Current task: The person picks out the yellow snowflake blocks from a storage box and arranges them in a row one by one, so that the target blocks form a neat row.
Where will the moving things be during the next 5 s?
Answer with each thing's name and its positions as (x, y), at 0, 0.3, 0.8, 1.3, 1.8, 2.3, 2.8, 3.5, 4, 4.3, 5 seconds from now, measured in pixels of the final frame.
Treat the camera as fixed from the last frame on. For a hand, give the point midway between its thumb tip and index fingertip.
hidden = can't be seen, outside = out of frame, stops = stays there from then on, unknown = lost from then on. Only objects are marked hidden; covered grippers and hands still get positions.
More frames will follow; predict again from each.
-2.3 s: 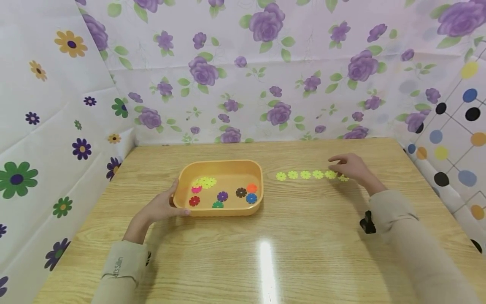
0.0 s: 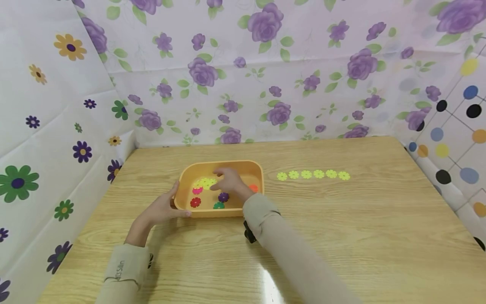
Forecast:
yellow snowflake block: (212, 182) (212, 182) (212, 182) (213, 182) (213, 184) (212, 183) (210, 182) (229, 175) (238, 173) (243, 173) (262, 171)
left hand: (184, 194) (185, 194) (184, 194) (185, 194) (185, 191) (184, 183) (187, 188) stops
right hand: (210, 179) (208, 181) (210, 179) (211, 182) (210, 186) (209, 185) (208, 184) (225, 176) (233, 174) (237, 174) (256, 173)

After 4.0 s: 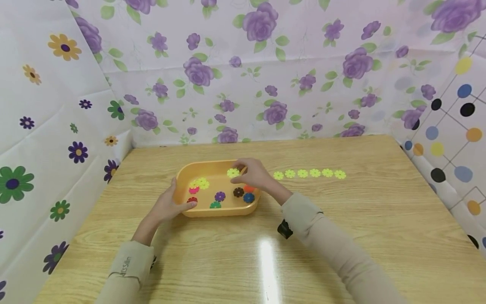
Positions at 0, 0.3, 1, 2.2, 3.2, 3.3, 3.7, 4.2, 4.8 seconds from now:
yellow snowflake block: (233, 173) (238, 172) (257, 171) (303, 166) (343, 163) (345, 164) (355, 163) (356, 172) (352, 173)
right hand: (229, 174) (233, 173) (252, 172) (297, 168) (335, 164) (337, 164) (346, 164) (348, 172) (348, 168)

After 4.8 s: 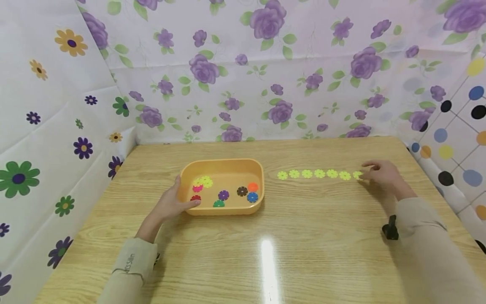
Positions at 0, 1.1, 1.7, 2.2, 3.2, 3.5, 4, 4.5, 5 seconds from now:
yellow snowflake block: (204, 180) (204, 180) (204, 180) (204, 180) (204, 180) (204, 180) (204, 180) (205, 180) (209, 189)
right hand: (353, 169) (320, 160) (281, 162) (252, 166) (220, 172) (212, 176) (204, 182) (204, 185) (207, 185)

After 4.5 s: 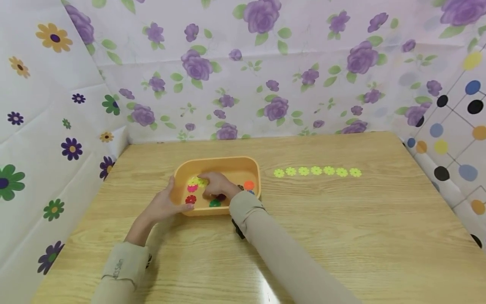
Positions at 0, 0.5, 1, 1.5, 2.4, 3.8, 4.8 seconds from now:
yellow snowflake block: (203, 182) (205, 186) (206, 186) (207, 181) (214, 185) (241, 179) (274, 174)
yellow snowflake block: (200, 180) (204, 188) stops
right hand: (200, 185) (202, 185) (204, 188) (203, 183) (211, 179) (237, 173) (270, 169)

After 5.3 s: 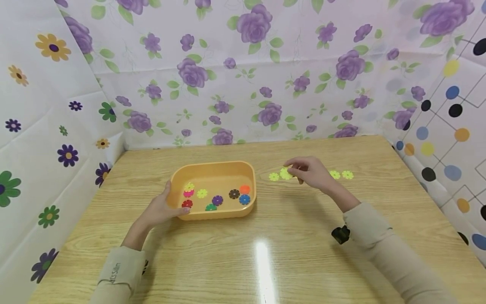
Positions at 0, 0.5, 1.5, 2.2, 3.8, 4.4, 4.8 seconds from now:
yellow snowflake block: (286, 173) (301, 171) (331, 167) (347, 166) (360, 176) stops
right hand: (282, 168) (297, 166) (326, 161) (343, 160) (355, 168) (330, 164) (310, 164)

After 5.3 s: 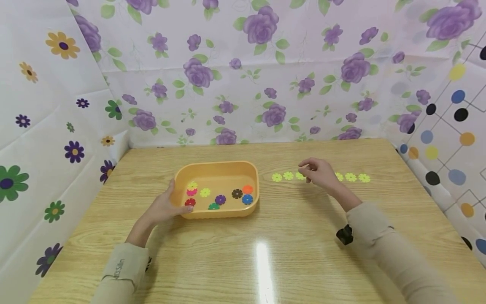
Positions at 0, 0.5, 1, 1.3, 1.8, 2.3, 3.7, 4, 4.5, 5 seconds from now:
right hand: (294, 167) (272, 171) (251, 172) (238, 173) (219, 179) (207, 184) (202, 191) stops

